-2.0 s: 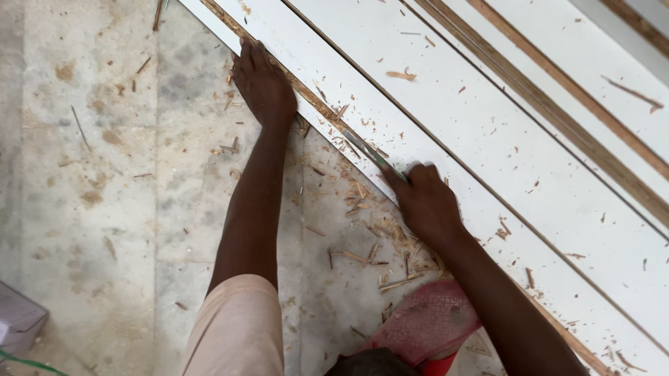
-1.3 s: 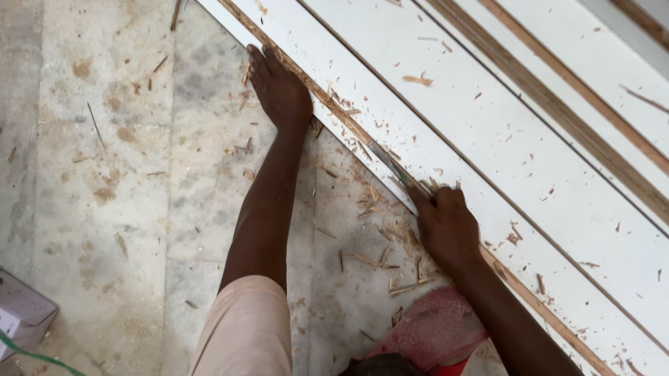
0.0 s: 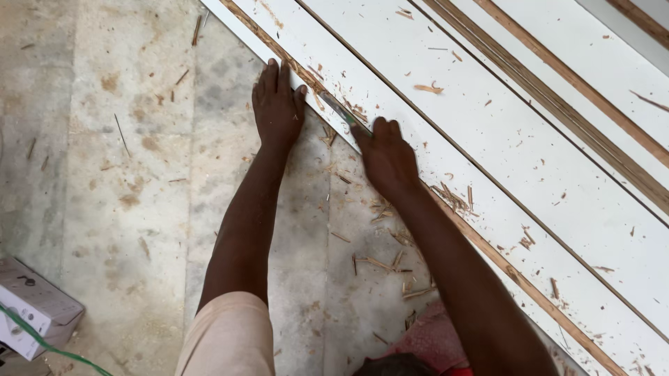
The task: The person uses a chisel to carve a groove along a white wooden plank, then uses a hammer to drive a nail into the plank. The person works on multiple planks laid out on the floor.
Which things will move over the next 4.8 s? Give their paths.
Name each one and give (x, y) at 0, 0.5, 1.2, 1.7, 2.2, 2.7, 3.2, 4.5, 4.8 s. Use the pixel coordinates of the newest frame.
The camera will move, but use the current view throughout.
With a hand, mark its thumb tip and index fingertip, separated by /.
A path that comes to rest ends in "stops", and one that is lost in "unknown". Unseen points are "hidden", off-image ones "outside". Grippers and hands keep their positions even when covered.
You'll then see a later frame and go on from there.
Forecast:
green-handled chisel: (351, 120) (453, 221) (433, 201) (437, 207) (462, 225) outside outside outside outside
narrow white grooved plank: (439, 178) (442, 192) (446, 197) (446, 195) (451, 191) (564, 293) outside (586, 295) (596, 298)
left hand: (302, 86)/(284, 63) (296, 84)/(279, 60) (295, 87)/(276, 60) (296, 89)/(277, 65) (288, 89)/(279, 64) (441, 219)/(445, 196) (495, 246)/(501, 232) (569, 314)/(572, 307) (601, 359)/(607, 346)
right hand: (359, 141)/(355, 127) (479, 257)/(461, 228) (457, 230)/(439, 207) (459, 236)/(443, 212) (488, 259)/(472, 231) outside outside outside outside

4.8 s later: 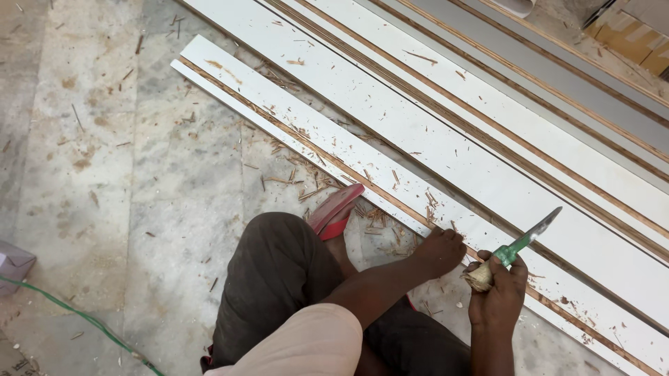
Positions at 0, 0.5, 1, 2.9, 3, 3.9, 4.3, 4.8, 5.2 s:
green-handled chisel: (508, 253) (483, 252) (468, 263) (372, 338) (388, 362) (378, 223) (393, 235) (399, 234) (397, 248)
narrow white grooved plank: (439, 219) (436, 229) (436, 229) (436, 229) (436, 229) (436, 229) (394, 216) (389, 216) (397, 235)
left hand: (453, 259)/(455, 250) (258, 167)/(249, 153) (148, 331)/(143, 321) unknown
right hand: (497, 260)/(503, 251) (480, 258)/(479, 251) (478, 275)/(469, 265) (362, 375)/(346, 337) outside/(365, 359) (394, 227)/(395, 221) (404, 246)/(405, 232) (410, 248)/(411, 238) (402, 261)/(405, 253)

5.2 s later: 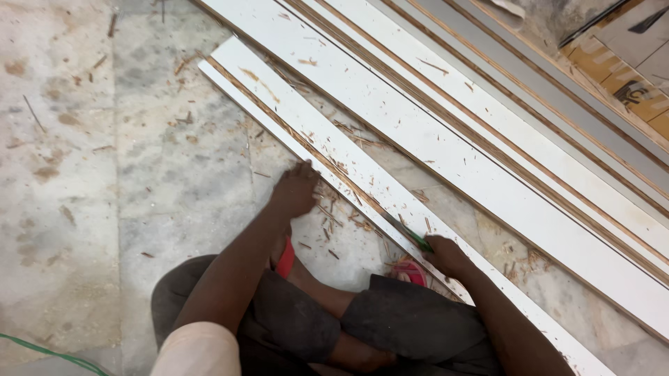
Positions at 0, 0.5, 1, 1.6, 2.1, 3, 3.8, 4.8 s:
green-handled chisel: (418, 241) (397, 229) (365, 199) (356, 186) (364, 193) (352, 184) (356, 195) (319, 155)
narrow white grooved plank: (413, 225) (401, 223) (373, 195) (356, 179) (362, 181) (358, 174) (359, 181) (364, 177)
left hand: (315, 200)/(318, 172) (357, 239)/(366, 217) (362, 237)/(365, 217) (365, 248)/(372, 223) (356, 236)/(359, 213) (343, 240)/(358, 217) (346, 246)/(354, 220) (346, 239)/(352, 215)
right hand: (423, 254)/(425, 247) (408, 243)/(401, 225) (378, 217)/(372, 205) (371, 204)/(361, 188) (382, 215)/(372, 192) (371, 206)/(357, 187) (378, 217)/(364, 197) (340, 178)/(327, 160)

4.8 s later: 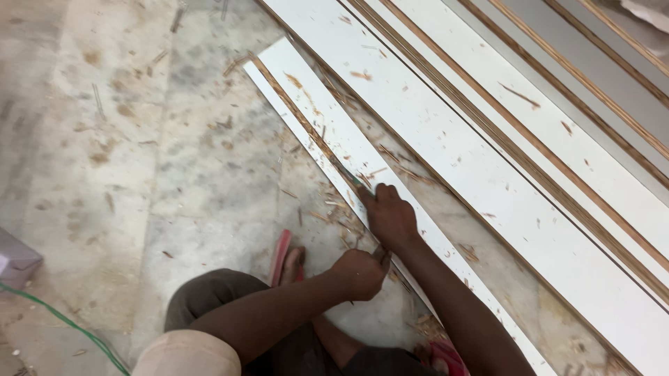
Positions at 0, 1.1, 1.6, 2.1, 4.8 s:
green-handled chisel: (355, 183) (336, 159) (389, 221) (434, 288) (437, 288)
narrow white grooved plank: (402, 214) (400, 206) (412, 217) (441, 254) outside
left hand: (374, 277)/(385, 251) (376, 287)/(386, 265) (365, 275)/(385, 252) (370, 236)/(368, 215) (349, 228)/(354, 219)
right hand: (375, 211)/(364, 188) (344, 176)/(339, 163) (406, 246)/(397, 228) (445, 301)/(440, 284) (450, 305)/(459, 295)

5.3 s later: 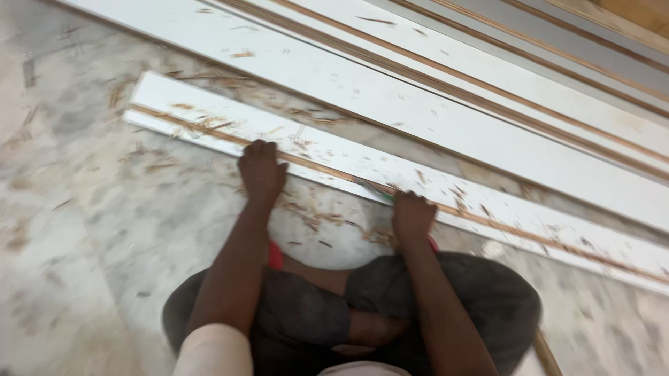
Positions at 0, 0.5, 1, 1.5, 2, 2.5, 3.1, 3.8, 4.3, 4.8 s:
green-handled chisel: (385, 195) (395, 192) (375, 176) (372, 170) (359, 163) (352, 171) (345, 181) (292, 163) (257, 150) (261, 153)
narrow white grooved plank: (418, 195) (379, 175) (370, 166) (360, 170) (356, 171) (355, 166) (355, 168) (340, 157) stops
left hand: (286, 166)/(275, 148) (296, 172)/(295, 167) (326, 189)/(326, 181) (328, 194)/(328, 186) (330, 195)/(329, 190) (287, 176)/(270, 183) (287, 171)/(293, 183) (295, 173)/(298, 183) (292, 178)/(288, 191) (291, 176)/(286, 192)
right hand: (404, 207)/(402, 203) (403, 200)/(404, 199) (387, 176)/(380, 177) (377, 184)/(380, 177) (367, 175)/(365, 165) (359, 179)/(358, 168) (354, 190)/(353, 177) (311, 174)/(298, 160) (286, 166)/(268, 153) (288, 164)/(271, 151)

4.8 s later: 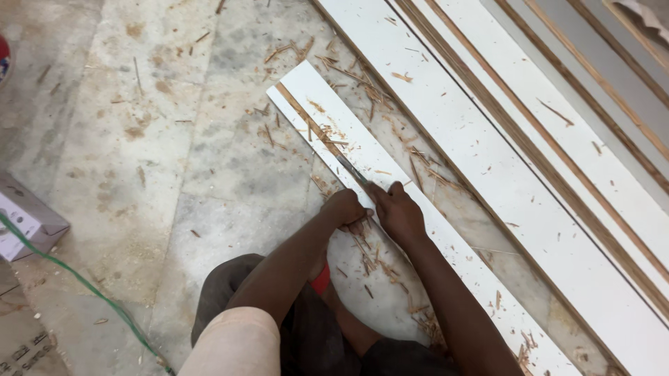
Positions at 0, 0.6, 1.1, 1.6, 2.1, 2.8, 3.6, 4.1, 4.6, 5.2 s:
green-handled chisel: (362, 181) (357, 180) (348, 168) (345, 162) (366, 194) (387, 211) (342, 163) (352, 176) (363, 188) (346, 163)
narrow white grooved plank: (431, 225) (427, 229) (415, 220) (416, 216) (426, 230) (411, 201) (399, 200) (399, 197) (392, 189) (393, 189)
left hand: (371, 213)/(358, 224) (368, 212)/(356, 224) (363, 217)/(358, 227) (366, 215)/(357, 227) (344, 188)/(332, 188) (286, 111)/(271, 89) (282, 112)/(268, 94) stops
right hand: (379, 205)/(371, 185) (375, 203)/(363, 181) (363, 189)/(351, 168) (359, 184)/(350, 166) (379, 216)/(372, 198) (397, 233)/(390, 213) (354, 184)/(344, 166) (362, 195)/(352, 175) (372, 210)/(365, 191) (360, 184)/(352, 168)

